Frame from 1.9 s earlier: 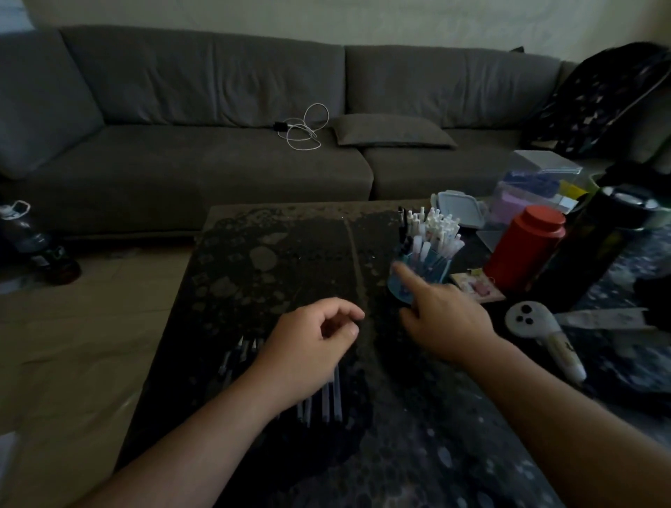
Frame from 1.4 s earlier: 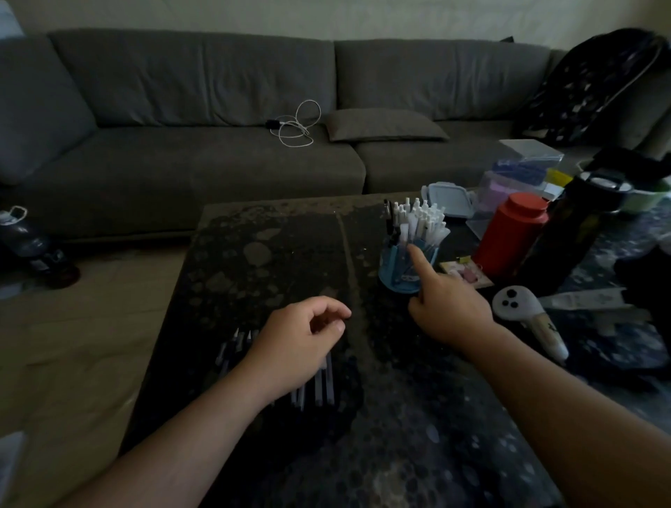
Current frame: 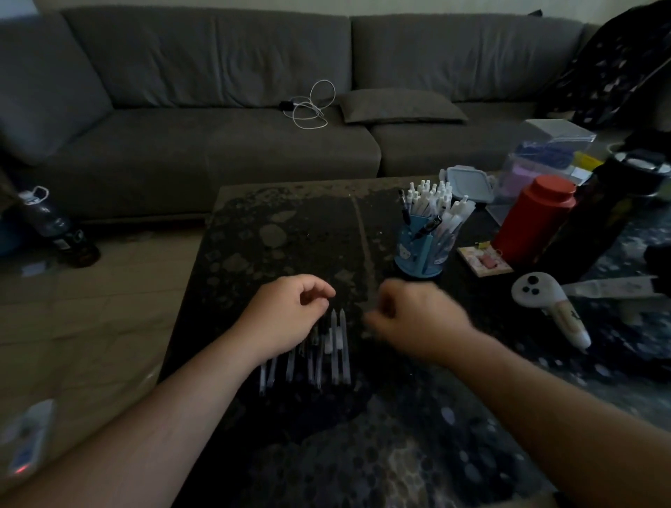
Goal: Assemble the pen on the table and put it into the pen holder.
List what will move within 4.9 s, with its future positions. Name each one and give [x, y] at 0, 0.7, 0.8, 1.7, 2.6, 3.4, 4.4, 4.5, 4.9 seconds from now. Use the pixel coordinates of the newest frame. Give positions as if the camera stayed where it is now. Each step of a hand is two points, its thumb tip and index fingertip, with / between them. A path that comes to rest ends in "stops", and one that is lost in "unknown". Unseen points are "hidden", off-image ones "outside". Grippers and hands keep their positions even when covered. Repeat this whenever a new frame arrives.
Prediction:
translucent white pen: [345, 347] [364, 340] [367, 341] [396, 328] [389, 241] [389, 242] [370, 264] [375, 259] [515, 214]
clear pen cap: [339, 338] hidden hidden hidden [341, 248] [350, 240] [358, 258] [359, 259] [531, 184]
left hand: [326, 296]/[335, 292] [362, 333]/[368, 324] [360, 337]/[368, 324] [360, 317]/[366, 307] [329, 246]/[334, 238] [336, 237]/[342, 228] [359, 268]/[364, 260] [367, 263]/[364, 243] [375, 306]/[381, 285]
right hand: [364, 315]/[377, 310] [353, 364]/[375, 345] [360, 361]/[378, 347] [389, 337]/[396, 312] [406, 243]/[401, 226] [405, 248]/[403, 232] [372, 279]/[360, 275] [375, 281]/[361, 268] [518, 201]/[540, 169]

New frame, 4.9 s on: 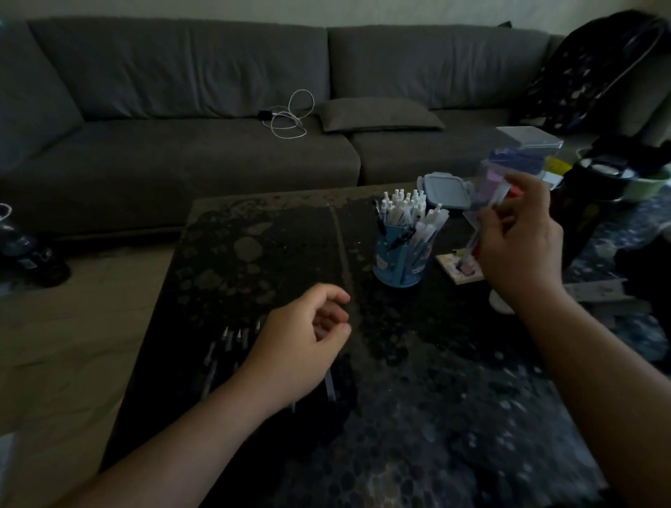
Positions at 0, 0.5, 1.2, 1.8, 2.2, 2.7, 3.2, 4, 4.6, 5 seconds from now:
translucent white pen: [483, 224] [429, 215] hidden hidden hidden hidden hidden hidden hidden hidden
translucent white pen: [330, 384] [330, 384] [330, 384] [339, 334] [352, 286] [296, 299] [292, 307] [330, 293] [489, 176] [465, 169]
clear pen cap: [500, 193] [439, 189] hidden hidden hidden hidden hidden hidden hidden hidden
clear pen cap: [305, 363] [305, 363] [305, 363] [299, 317] [295, 285] [286, 285] [305, 297] [331, 281] [531, 151] [498, 146]
left hand: [348, 322]/[353, 300] [362, 347]/[372, 343] [308, 324]/[311, 318] [326, 363]/[335, 343] [287, 281]/[301, 275] [276, 283]/[294, 284] [295, 290]/[312, 283] [331, 294]/[325, 284] [332, 323]/[337, 308] [332, 319]/[338, 304]
right hand: [489, 209]/[508, 177] [434, 201]/[444, 175] [344, 330]/[347, 309] [349, 355]/[353, 328] [369, 281]/[357, 282] [337, 293]/[327, 279] [331, 300]/[323, 288] [349, 294]/[328, 266] [506, 165]/[542, 135] [469, 168]/[507, 127]

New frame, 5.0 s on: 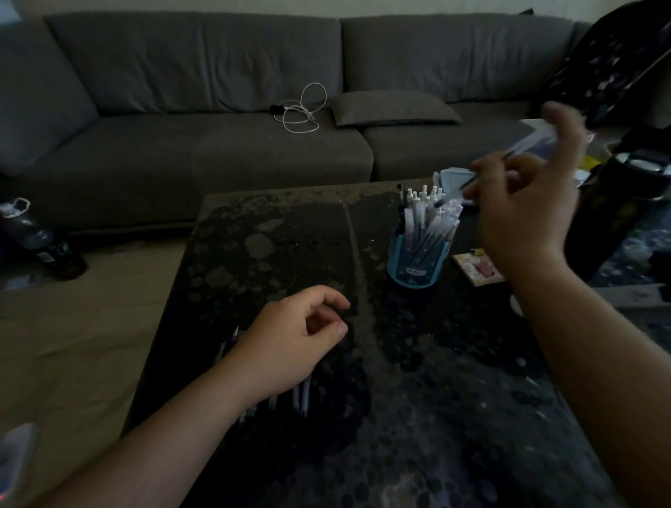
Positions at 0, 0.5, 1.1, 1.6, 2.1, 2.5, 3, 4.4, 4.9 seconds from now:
translucent white pen: [497, 164] [458, 204] [421, 230] hidden hidden hidden hidden hidden hidden
black-grip pen: [306, 396] [306, 396] [306, 396] [306, 396] [311, 407] [340, 410] [351, 293] [330, 312] [435, 182]
clear pen cap: [533, 139] [476, 182] hidden hidden hidden hidden hidden hidden hidden
black pen cap: [300, 359] [300, 359] [300, 359] [300, 359] [301, 339] [302, 323] [304, 303] [325, 295] [456, 157]
left hand: [346, 322]/[352, 307] [346, 326]/[352, 314] [341, 328]/[348, 321] [290, 328]/[297, 326] [324, 359]/[330, 338] [321, 349]/[311, 339] [301, 302]/[310, 300] [328, 293]/[314, 276] [323, 306]/[325, 277]
right hand: [495, 163]/[540, 118] [457, 200]/[478, 155] [429, 220]/[422, 205] [308, 362]/[318, 365] [318, 365]/[333, 345] [327, 363]/[343, 340] [375, 294]/[356, 273] [343, 311]/[324, 274] [442, 173]/[469, 143]

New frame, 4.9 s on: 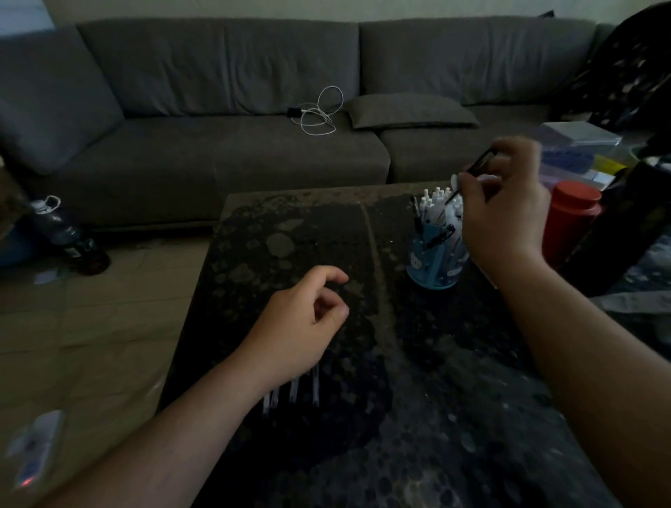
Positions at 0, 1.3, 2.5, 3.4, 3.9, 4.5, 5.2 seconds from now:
black-grip pen: hidden [355, 394] [354, 300] [355, 281] [474, 160] hidden hidden
translucent white pen: [294, 390] [294, 390] [294, 390] [294, 390] [294, 390] [294, 390] [308, 340]
clear pen cap: [288, 357] [288, 357] [288, 357] [288, 357] [288, 357] [288, 357] [297, 337]
black pen cap: hidden hidden [319, 294] [339, 274] [495, 130] hidden hidden
left hand: [347, 303]/[350, 275] [329, 376]/[325, 347] [318, 296]/[327, 290] [339, 281]/[332, 259] [333, 292]/[330, 273] [273, 294]/[306, 290] [297, 360]/[302, 346]
right hand: [468, 175]/[496, 146] [337, 357]/[341, 327] [364, 297]/[350, 282] [352, 286]/[337, 275] [480, 150]/[514, 116] [416, 222]/[414, 196] [302, 374]/[313, 368]

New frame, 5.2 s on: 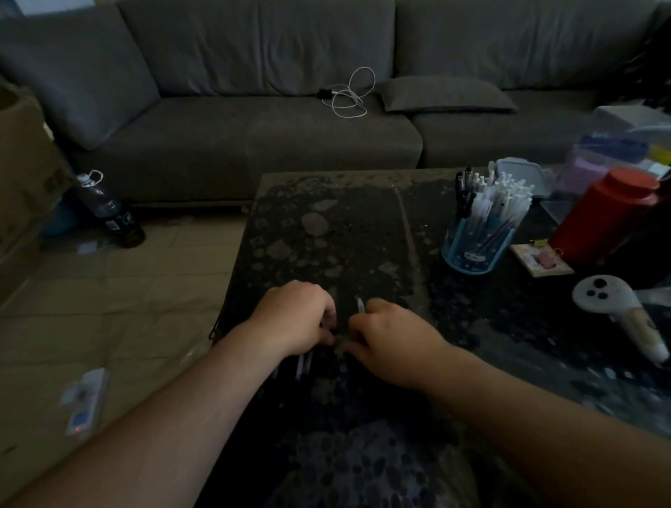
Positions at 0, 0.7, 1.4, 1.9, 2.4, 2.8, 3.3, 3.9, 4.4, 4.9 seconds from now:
translucent white pen: [362, 308] [417, 270] [406, 285] [405, 287] [412, 280] [416, 293] [535, 170] [495, 210] hidden hidden
black-grip pen: [307, 363] [307, 363] [307, 363] [307, 363] [307, 363] [307, 363] [307, 363] [307, 363] [323, 333] [395, 301]
clear pen cap: [340, 308] [351, 291] [373, 284] [374, 285] [379, 276] [377, 292] [555, 141] hidden hidden hidden
left hand: [336, 333]/[340, 320] [363, 301]/[362, 299] [371, 290]/[378, 268] [374, 289]/[380, 267] [381, 276]/[371, 275] [397, 305]/[390, 289] [391, 293]/[390, 277] [330, 271]/[350, 268] [322, 295]/[327, 283] [350, 318]/[344, 308]
right hand: [342, 345]/[351, 341] [414, 276]/[399, 254] [396, 284]/[381, 280] [398, 285]/[381, 278] [395, 282]/[395, 279] [402, 312]/[390, 293] [531, 168]/[566, 130] [505, 208]/[502, 180] [313, 359]/[319, 347] [398, 330]/[398, 299]

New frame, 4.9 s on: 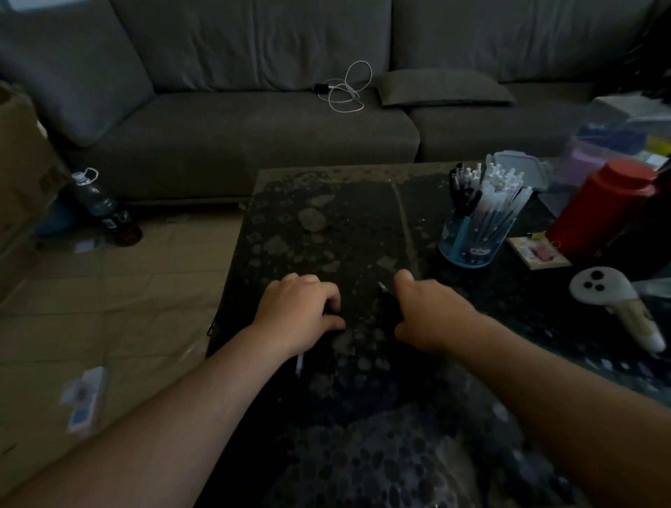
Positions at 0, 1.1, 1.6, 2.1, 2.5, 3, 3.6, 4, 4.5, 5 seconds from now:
black-grip pen: [391, 294] [398, 268] [391, 270] [423, 226] [510, 124] [472, 181] hidden hidden hidden hidden
black-grip pen: [300, 363] [300, 363] [300, 363] [300, 363] [300, 363] [300, 363] [300, 334] [360, 291] [402, 296] [376, 282]
black pen cap: hidden [351, 269] [353, 269] [392, 225] [547, 82] hidden hidden hidden hidden hidden
black pen cap: hidden hidden hidden hidden hidden hidden [296, 306] [310, 304] [327, 302] [338, 280]
left hand: [348, 313]/[342, 303] [356, 272]/[367, 257] [358, 272]/[367, 260] [365, 229]/[370, 219] [344, 238]/[352, 221] [348, 241]/[361, 235] [291, 288]/[303, 283] [315, 308]/[314, 289] [327, 303]/[333, 285] [337, 283]/[348, 270]
right hand: [396, 324]/[396, 293] [397, 272]/[381, 259] [382, 271]/[370, 262] [397, 251]/[389, 201] [526, 103]/[564, 69] [475, 153]/[470, 150] [298, 357]/[290, 344] [367, 324]/[368, 317] [406, 317]/[403, 290] [380, 284]/[371, 277]

